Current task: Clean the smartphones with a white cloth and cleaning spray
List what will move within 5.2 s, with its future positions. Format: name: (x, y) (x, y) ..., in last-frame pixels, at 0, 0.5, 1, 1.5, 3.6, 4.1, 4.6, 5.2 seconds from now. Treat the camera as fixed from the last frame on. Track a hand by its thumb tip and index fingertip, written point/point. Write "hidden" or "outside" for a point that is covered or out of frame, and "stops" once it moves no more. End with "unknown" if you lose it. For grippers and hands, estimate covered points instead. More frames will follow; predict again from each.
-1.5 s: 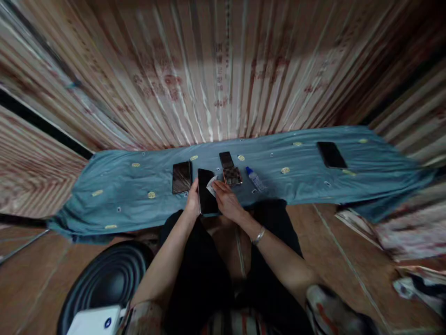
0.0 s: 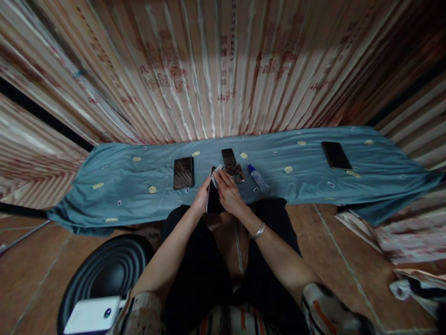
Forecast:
black smartphone with light edge: (214, 191) (210, 188) (210, 188) (211, 188) (206, 184) (204, 183) (206, 182) (207, 182)
white cloth: (217, 175) (209, 183) (209, 184) (209, 185) (203, 194) stops
left hand: (211, 176)/(220, 174) (205, 175)/(216, 176) (205, 175)/(215, 178) (206, 175)/(214, 179) (200, 174)/(204, 178) (199, 174)/(205, 177) stops
right hand: (220, 187)/(212, 172) (215, 195)/(205, 181) (216, 197)/(205, 182) (216, 196)/(205, 183) (211, 202)/(199, 191) (211, 207)/(198, 195) (212, 204)/(200, 193) (212, 204)/(201, 192)

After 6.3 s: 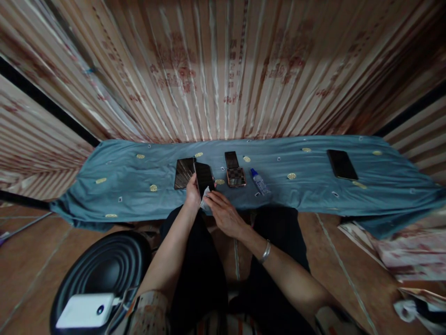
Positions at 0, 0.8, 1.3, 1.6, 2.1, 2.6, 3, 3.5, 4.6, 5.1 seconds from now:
black smartphone with light edge: (205, 181) (208, 183) (212, 185) (214, 188) (218, 189) (216, 187) (213, 186) (213, 186) (211, 186) (209, 185)
white cloth: (206, 196) (208, 195) (210, 190) (214, 181) (221, 173) (220, 176) (217, 179) (218, 179) (215, 185) (214, 188)
left hand: (196, 173)/(208, 171) (202, 175)/(209, 176) (207, 177)/(213, 178) (209, 177)/(215, 177) (211, 177)/(218, 174) (209, 177)/(217, 173) (207, 175)/(215, 174) (207, 176)/(215, 174) (205, 175)/(213, 174) (203, 175)/(210, 175)
right hand: (214, 208)/(201, 199) (214, 205)/(203, 193) (215, 199)/(206, 186) (218, 192)/(210, 179) (222, 181)/(219, 168) (222, 185)/(217, 171) (220, 189)/(215, 175) (221, 189)/(216, 175) (219, 194)/(213, 182) (218, 197)/(211, 184)

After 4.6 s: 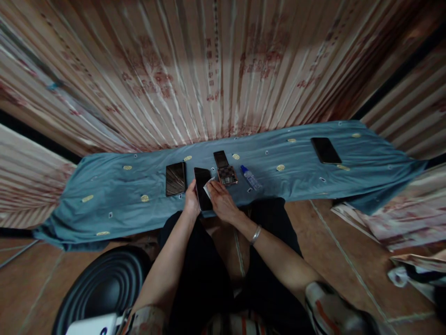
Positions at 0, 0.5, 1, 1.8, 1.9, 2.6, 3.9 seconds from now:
white cloth: (208, 187) (207, 190) (207, 191) (208, 195) (208, 195) (211, 204) (207, 213)
right hand: (212, 196)/(205, 184) (212, 199)/(203, 186) (212, 199)/(205, 187) (212, 204)/(205, 192) (213, 203)/(205, 192) (211, 206)/(206, 193) (206, 209)/(202, 193)

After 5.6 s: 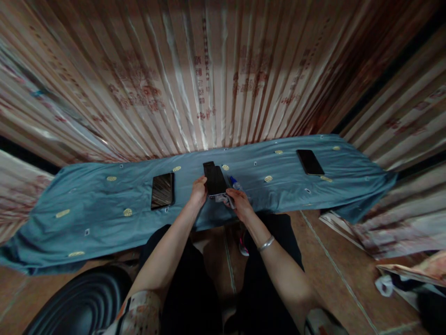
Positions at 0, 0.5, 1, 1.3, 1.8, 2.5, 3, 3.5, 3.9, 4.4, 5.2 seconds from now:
white cloth: (224, 199) (225, 197) (227, 197) (226, 197) (228, 194) (213, 205) (195, 208) (196, 204) (191, 201) (184, 199) (184, 203)
clear spray bottle with blue cap: (236, 186) (236, 186) (236, 186) (236, 186) (236, 186) (236, 186) (236, 186) (230, 196) (203, 209) (202, 208) (196, 209)
left hand: (208, 179)/(210, 175) (207, 179)/(205, 175) (209, 178)/(207, 172) (210, 178)/(210, 173) (207, 180)/(204, 176) (211, 201)/(209, 201) (192, 198)/(191, 202) (194, 202)/(192, 200) (189, 195)/(192, 198) (179, 194)/(185, 196) (189, 207)/(188, 198)
right hand: (223, 187)/(225, 194) (225, 187)/(225, 193) (224, 188)/(226, 191) (223, 188)/(224, 192) (222, 190)/(226, 183) (210, 201)/(208, 191) (232, 185)/(233, 177) (226, 190)/(230, 188) (202, 214)/(198, 194) (201, 201)/(197, 190) (196, 212)/(190, 196)

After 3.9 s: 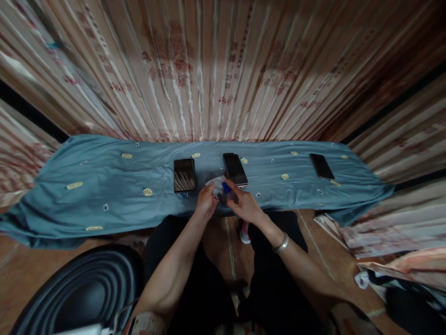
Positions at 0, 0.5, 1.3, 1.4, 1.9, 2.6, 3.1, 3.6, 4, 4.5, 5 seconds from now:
white cloth: (217, 186) (211, 184) (210, 188) (210, 188) (204, 189) (204, 189) (214, 194) (209, 190) (213, 181) (210, 183) (211, 185)
clear spray bottle with blue cap: (232, 195) (233, 194) (226, 194) (226, 195) (225, 188) (253, 181) stops
large black smartphone: (184, 175) (184, 175) (184, 175) (184, 175) (184, 175) (184, 175) (184, 175) (184, 175) (184, 175) (186, 175) (195, 183)
left hand: (217, 180)/(218, 184) (208, 178)/(211, 182) (216, 192)/(214, 183) (215, 192)/(213, 184) (205, 191)/(201, 184) (202, 189)/(198, 180) (211, 192)/(208, 187) (207, 190)/(205, 184) (189, 183)/(171, 174) (196, 189)/(175, 172) (203, 199)/(184, 177)
right hand: (229, 200)/(224, 180) (231, 187)/(220, 177) (221, 198)/(214, 182) (220, 199)/(214, 183) (223, 193)/(222, 174) (251, 184)/(253, 173) (236, 182)/(238, 171) unknown

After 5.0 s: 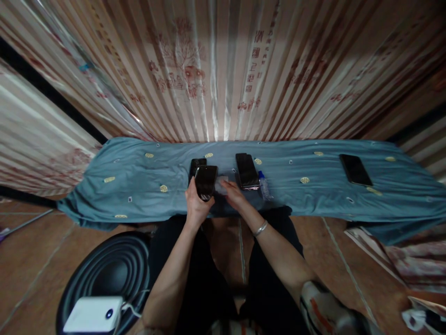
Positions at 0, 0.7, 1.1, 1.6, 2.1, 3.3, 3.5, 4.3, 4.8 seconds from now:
white cloth: (221, 184) (230, 187) (232, 183) (220, 176) (221, 176) (223, 177) (223, 177) (218, 179) (214, 183)
large black smartphone: (206, 181) (216, 184) (217, 187) (220, 194) (221, 196) hidden hidden (215, 197) (213, 195)
left hand: (213, 198)/(195, 176) (209, 183)/(208, 181) (208, 182)/(214, 179) (213, 185)/(216, 179) (212, 185)/(217, 179) unknown
right hand: (218, 179)/(218, 182) (223, 177)/(224, 181) (226, 175)/(224, 181) (218, 183)/(220, 170) (215, 189)/(215, 173) (216, 189)/(217, 173) (217, 189)/(217, 172) (209, 198)/(209, 180) (207, 202)/(207, 184)

